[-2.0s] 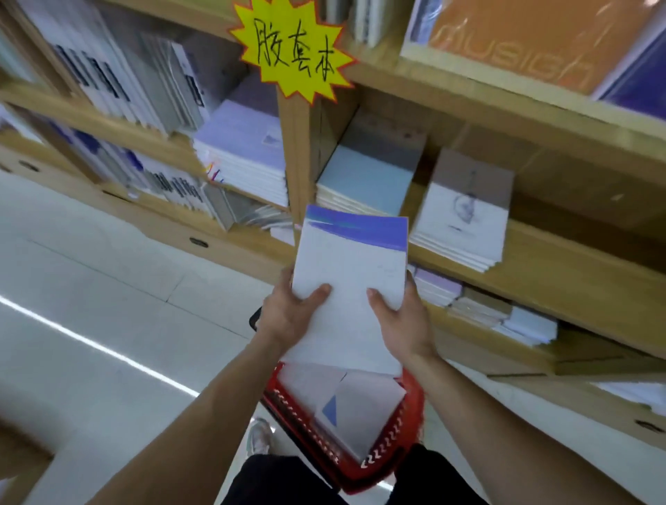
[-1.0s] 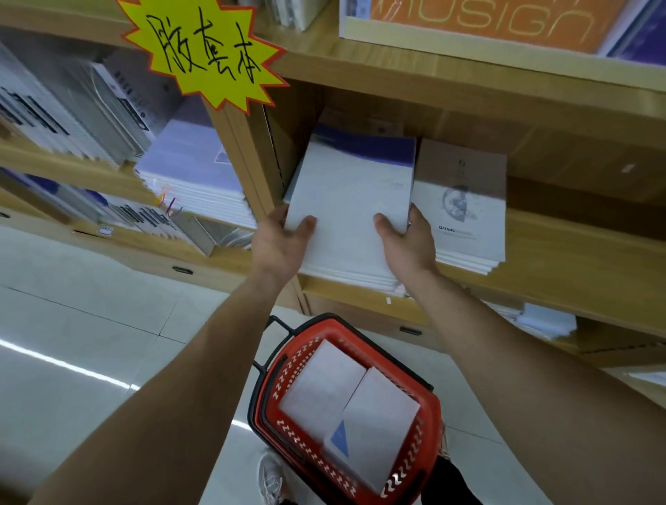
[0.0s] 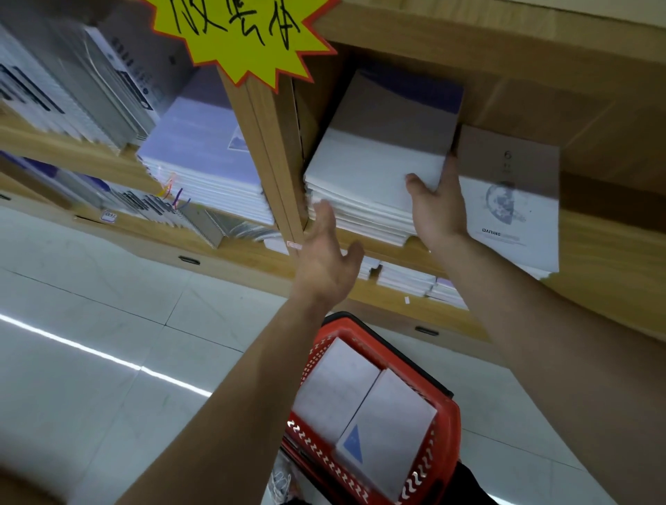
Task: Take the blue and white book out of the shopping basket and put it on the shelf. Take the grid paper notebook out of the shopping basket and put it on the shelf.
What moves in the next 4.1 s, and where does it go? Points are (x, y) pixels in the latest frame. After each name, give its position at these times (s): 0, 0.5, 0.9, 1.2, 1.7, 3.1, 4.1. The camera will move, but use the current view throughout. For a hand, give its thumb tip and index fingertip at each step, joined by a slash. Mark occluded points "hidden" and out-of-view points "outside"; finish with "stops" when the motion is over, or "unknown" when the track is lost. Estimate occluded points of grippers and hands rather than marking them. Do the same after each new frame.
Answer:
grid paper notebook: (335, 388) (335, 388) (335, 388) (335, 388) (335, 388) (337, 384) (270, 408)
left hand: (356, 240)/(322, 198) (346, 230)/(320, 186) (344, 229)/(321, 185) (337, 237)/(319, 194) (293, 389)/(285, 385) (333, 383)/(321, 365) (258, 418)/(241, 415)
right hand: (410, 173)/(443, 153) (394, 161)/(418, 139) (385, 169)/(416, 138) (387, 166)/(416, 136) (368, 359)/(380, 331) (369, 398)/(379, 378) (277, 413)/(299, 379)

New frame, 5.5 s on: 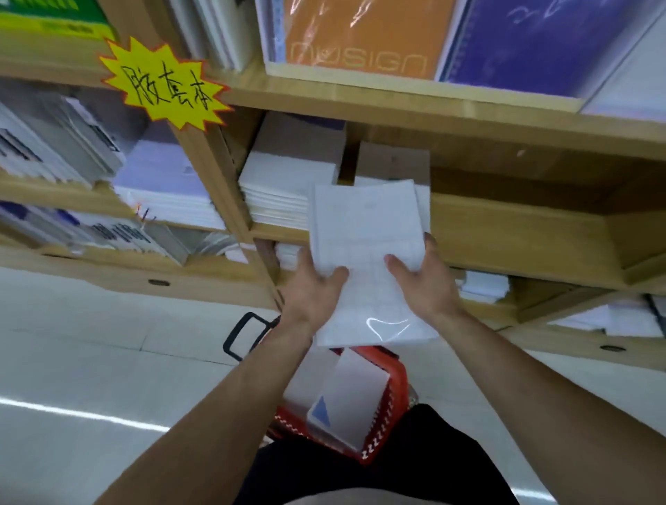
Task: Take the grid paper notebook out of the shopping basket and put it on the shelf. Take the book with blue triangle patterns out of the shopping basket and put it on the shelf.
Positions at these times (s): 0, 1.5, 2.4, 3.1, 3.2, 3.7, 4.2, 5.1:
grid paper notebook: (369, 262) (401, 177) (397, 177) (399, 181) stops
white book with blue triangle: (350, 398) (350, 398) (350, 398) (350, 398) (350, 398) (350, 398) (350, 398) (339, 389)
left hand: (343, 265)/(322, 247) (377, 194)/(368, 188) (376, 194)/(358, 193) (375, 197)/(358, 190) (365, 211)/(354, 201) (330, 339)/(320, 335) (330, 391)/(318, 378) (322, 387)/(311, 386)
right hand: (389, 254)/(409, 236) (423, 198)/(431, 190) (417, 197)/(439, 182) (417, 207)/(442, 187) (415, 230)/(446, 207) (387, 365)/(405, 358) (360, 407)/(378, 405) (341, 396)/(365, 399)

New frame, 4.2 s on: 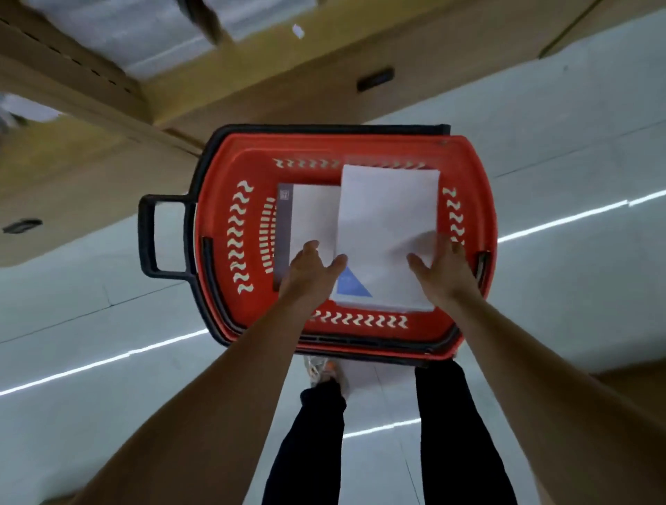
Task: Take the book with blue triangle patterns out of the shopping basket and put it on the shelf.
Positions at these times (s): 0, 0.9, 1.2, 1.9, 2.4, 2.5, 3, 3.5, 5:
white book with blue triangle: (385, 237) (358, 235) (357, 233) (345, 235) (300, 278) (301, 288) hidden hidden hidden
left hand: (345, 252)/(318, 240) (332, 248)/(317, 254) (339, 248)/(318, 241) (336, 260)/(322, 240) (293, 292)/(272, 267) (293, 299)/(271, 270) unknown
right hand: (406, 250)/(435, 229) (369, 246)/(408, 230) (372, 247)/(410, 229) (366, 252)/(392, 238) (333, 276)/(357, 263) (346, 276)/(377, 250) unknown

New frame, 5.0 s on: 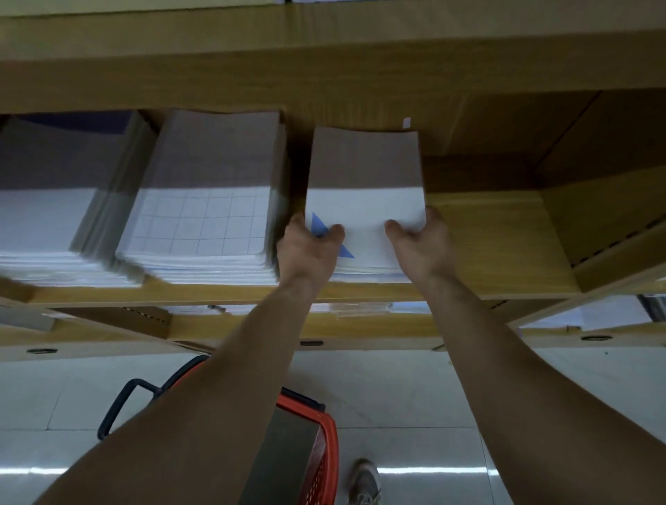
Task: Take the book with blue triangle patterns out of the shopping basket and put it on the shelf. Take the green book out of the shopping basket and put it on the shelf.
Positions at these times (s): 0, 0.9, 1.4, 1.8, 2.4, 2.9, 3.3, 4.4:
dark green book: (281, 458) (281, 458) (281, 458) (281, 458) (281, 458) (259, 465) (255, 466) (254, 460)
left hand: (338, 224)/(324, 223) (337, 239)/(321, 233) (332, 257)/(319, 250) (243, 423)/(243, 398) (233, 469)/(228, 447) (235, 469)/(233, 450) (254, 484)/(251, 463) (253, 470)/(252, 458)
right hand: (390, 222)/(408, 210) (397, 223)/(428, 197) (392, 244)/(433, 214) (320, 444)/(366, 427) (275, 478)/(304, 471) (267, 468)/(309, 465) (264, 468)/(306, 466) (273, 469)/(308, 462)

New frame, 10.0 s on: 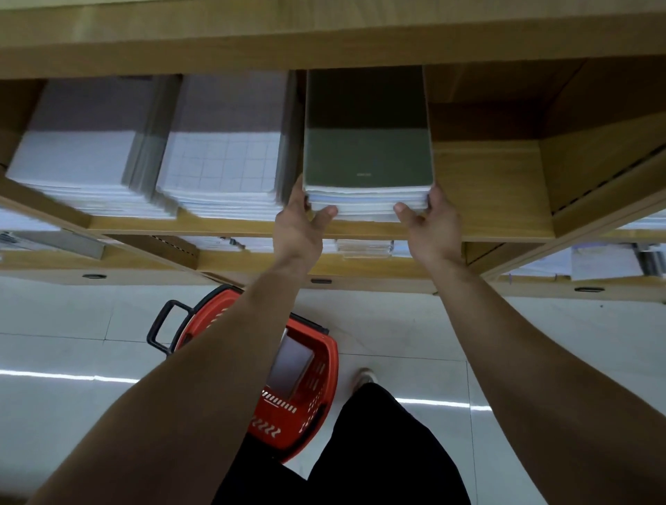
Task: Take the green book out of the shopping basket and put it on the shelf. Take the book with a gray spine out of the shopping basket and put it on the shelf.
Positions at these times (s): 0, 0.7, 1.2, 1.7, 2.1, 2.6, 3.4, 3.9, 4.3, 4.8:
white book with gray spine: (269, 355) (269, 355) (269, 355) (269, 355) (269, 355) (269, 355) (264, 355) (253, 365) (269, 354) (282, 358)
left hand: (334, 205)/(311, 183) (313, 169)/(312, 163) (332, 153)/(321, 142) (336, 153)/(323, 147) (245, 325)/(241, 312) (206, 369)/(201, 352) (244, 357)/(235, 347) (235, 368)/(228, 370) (243, 362)/(239, 364) (260, 381)/(257, 385)
right hand: (397, 203)/(411, 188) (413, 167)/(415, 162) (403, 143)/(412, 143) (404, 145)/(417, 141) (338, 341)/(366, 328) (253, 380)/(276, 368) (280, 381)/(294, 373) (261, 367)/(271, 360) (279, 359)/(287, 349) (277, 353)/(282, 333)

